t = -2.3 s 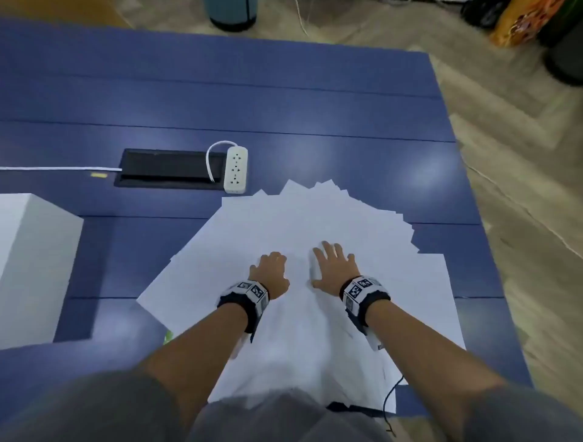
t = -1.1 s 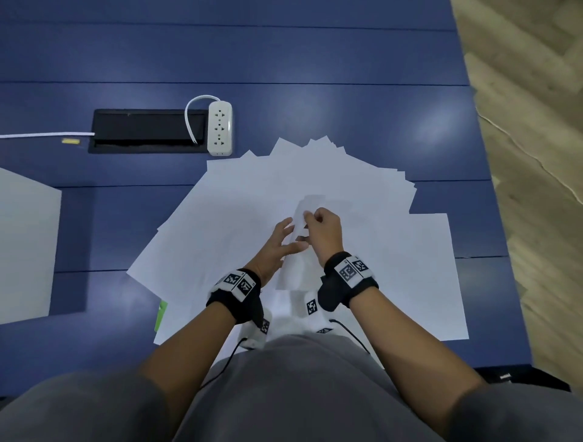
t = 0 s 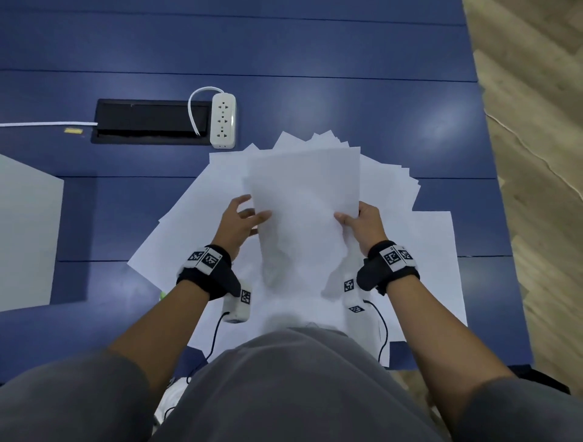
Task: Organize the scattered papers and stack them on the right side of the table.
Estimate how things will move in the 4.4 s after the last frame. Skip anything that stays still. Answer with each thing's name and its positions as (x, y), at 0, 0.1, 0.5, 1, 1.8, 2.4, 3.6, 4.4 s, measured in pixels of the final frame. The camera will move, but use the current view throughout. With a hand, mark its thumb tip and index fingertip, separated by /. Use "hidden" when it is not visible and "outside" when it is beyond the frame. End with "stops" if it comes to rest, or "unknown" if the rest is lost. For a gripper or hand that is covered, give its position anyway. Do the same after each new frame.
white paper sheets: (305, 221) (305, 219) (314, 244) (322, 247) (324, 252) (333, 251) (345, 251) (451, 245)
white paper sheet: (424, 272) (424, 272) (424, 272) (422, 270) (441, 262) (388, 251) (352, 254) (456, 245)
left hand: (271, 213)/(255, 199) (280, 224)/(274, 213) (269, 244)/(275, 237) (277, 249)/(284, 240) (278, 250)/(283, 243) (300, 240)/(308, 221) (312, 240)/(313, 227) (424, 255)/(416, 250)
right hand: (336, 216)/(335, 207) (333, 218)/(331, 211) (393, 223)/(396, 210) (410, 231)/(446, 229) (454, 224)/(463, 223) (389, 204)/(388, 196) (375, 244)/(387, 233) (485, 243)/(489, 227)

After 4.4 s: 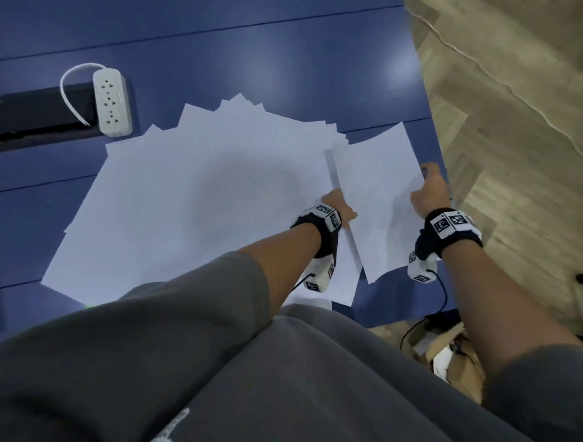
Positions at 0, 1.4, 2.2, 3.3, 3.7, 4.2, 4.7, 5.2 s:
white paper sheet: hidden (271, 250) (270, 223) (265, 240) (264, 238) (263, 237) (265, 229) (274, 207)
white paper sheet: hidden hidden hidden (235, 149) (236, 150) (229, 153) (230, 107) (239, 133)
left hand: (355, 216)/(348, 212) (254, 239)/(284, 208) (251, 152)/(264, 146) (258, 146)/(239, 100) (259, 149)/(241, 113) (235, 119)/(231, 118) (204, 41)/(203, 35) (237, 105)/(228, 106)
right hand: (417, 192)/(420, 174) (354, 214)/(355, 188) (301, 205)/(294, 181) (292, 209)/(290, 208) (291, 209)/(288, 206) (291, 209)/(290, 211) (301, 202)/(298, 207) (296, 182)/(288, 165)

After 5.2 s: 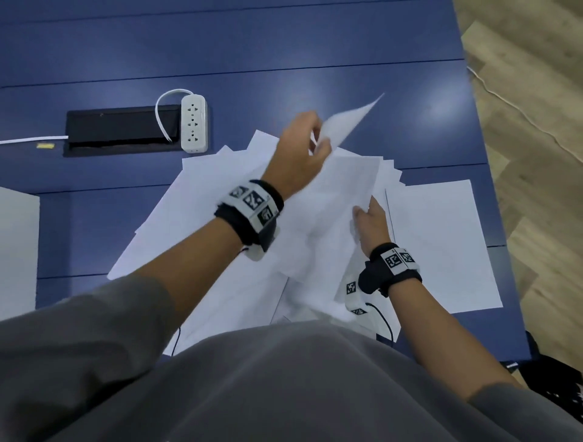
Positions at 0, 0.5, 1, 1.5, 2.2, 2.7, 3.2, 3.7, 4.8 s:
white paper sheet: (330, 232) (329, 244) (339, 238) (424, 266) (451, 259) stops
white paper sheet: (323, 164) (342, 167) (339, 235) (425, 267) (451, 259) stops
white paper sheets: hidden hidden hidden hidden hidden hidden (279, 280) (262, 274) (232, 266)
left hand: (325, 140)/(319, 140) (339, 175)/(345, 182) (329, 193)/(307, 188) (386, 269)/(381, 263) (402, 257)/(404, 253) (313, 252)/(287, 219) (301, 270)/(280, 233) (290, 273)/(278, 250) (184, 253)/(178, 259)
right hand: (355, 212)/(348, 195) (360, 191)/(354, 176) (367, 237)/(371, 215) (465, 262)/(457, 242) (430, 258)/(441, 226) (408, 265)/(404, 240) (415, 265)/(402, 241) (407, 267)/(401, 242) (312, 253)/(316, 247)

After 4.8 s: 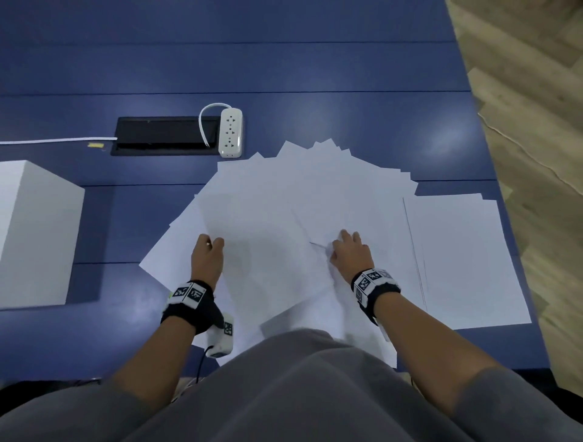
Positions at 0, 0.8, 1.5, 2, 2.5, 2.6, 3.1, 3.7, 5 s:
white paper sheets: (264, 255) (283, 251) (291, 250) (383, 258) (458, 263) (458, 263) (461, 263) stops
white paper sheet: hidden hidden hidden hidden hidden hidden hidden (329, 235) (270, 198)
left hand: (219, 242)/(214, 247) (260, 236)/(268, 240) (265, 245)/(265, 232) (356, 244)/(349, 221) (418, 259)/(422, 243) (422, 262)/(422, 245) (417, 264)/(417, 250) (351, 221)/(326, 190) (249, 199)/(244, 192)
right hand: (335, 252)/(338, 248) (283, 250)/(273, 236) (322, 246)/(347, 223) (412, 244)/(421, 235) (483, 253)/(499, 239) (487, 254)/(503, 239) (467, 254)/(487, 232) (416, 254)/(428, 233) (321, 275)/(337, 244)

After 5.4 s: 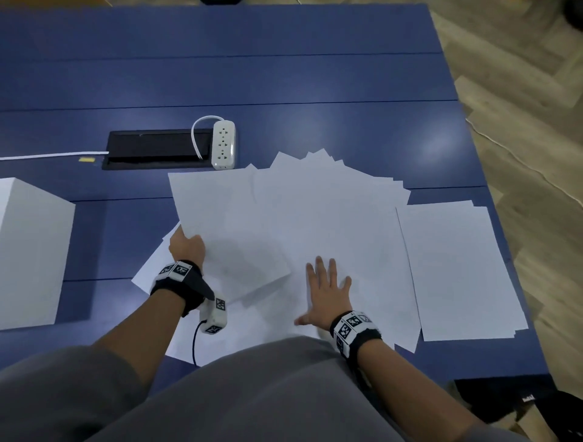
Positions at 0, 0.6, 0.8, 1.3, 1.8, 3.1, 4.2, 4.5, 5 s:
white paper sheet: (230, 235) (212, 259) (211, 267) (215, 270) (263, 280) (285, 278) (289, 267) (274, 272) (277, 277)
white paper sheet: hidden (320, 304) (322, 304) (312, 254) (309, 261) (290, 278) (292, 267) (276, 271) (279, 276)
left hand: (194, 241)/(194, 224) (179, 264)/(186, 252) (177, 274)/(184, 263) (181, 275)/(187, 262) (256, 269)/(255, 256) (284, 281)/(263, 264) (272, 277)/(256, 256) (259, 274)/(254, 263) (253, 268)/(251, 268)
right hand: (293, 321)/(311, 264) (303, 340)/(302, 311) (312, 340)/(309, 325) (334, 248)/(334, 240) (291, 260)/(300, 244) (321, 249)/(317, 240) (331, 228)/(329, 224) (295, 244)/(294, 245) (257, 267)/(264, 257)

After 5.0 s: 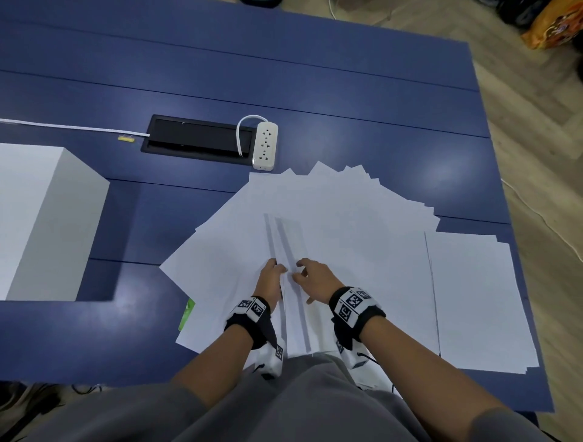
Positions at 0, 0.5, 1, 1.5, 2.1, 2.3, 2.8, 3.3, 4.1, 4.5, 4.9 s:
white paper sheet: (310, 284) (327, 272) (419, 299) (476, 305) (486, 307) stops
white paper sheet: (312, 284) (327, 272) (419, 299) (476, 305) (486, 307) stops
white paper sheet: hidden hidden hidden hidden hidden hidden (379, 284) (377, 286) (383, 265) (427, 219) (404, 233)
left hand: (286, 272)/(284, 272) (297, 273)/(294, 246) (389, 285)/(385, 268) (438, 294)/(431, 288) (429, 278)/(427, 273) (403, 253)/(396, 230) (403, 260)/(384, 235) (381, 285)/(372, 251) (380, 229)/(379, 211) (334, 290)/(298, 261) (317, 295)/(303, 267)
right hand: (292, 272)/(297, 262) (349, 271)/(371, 254) (455, 286)/(456, 271) (518, 299)/(525, 279) (442, 289)/(449, 265) (443, 292)/(447, 268) (441, 294)/(447, 269) (445, 292)/(447, 269) (423, 248)/(426, 242) (464, 240)/(467, 244) (428, 273)/(432, 265)

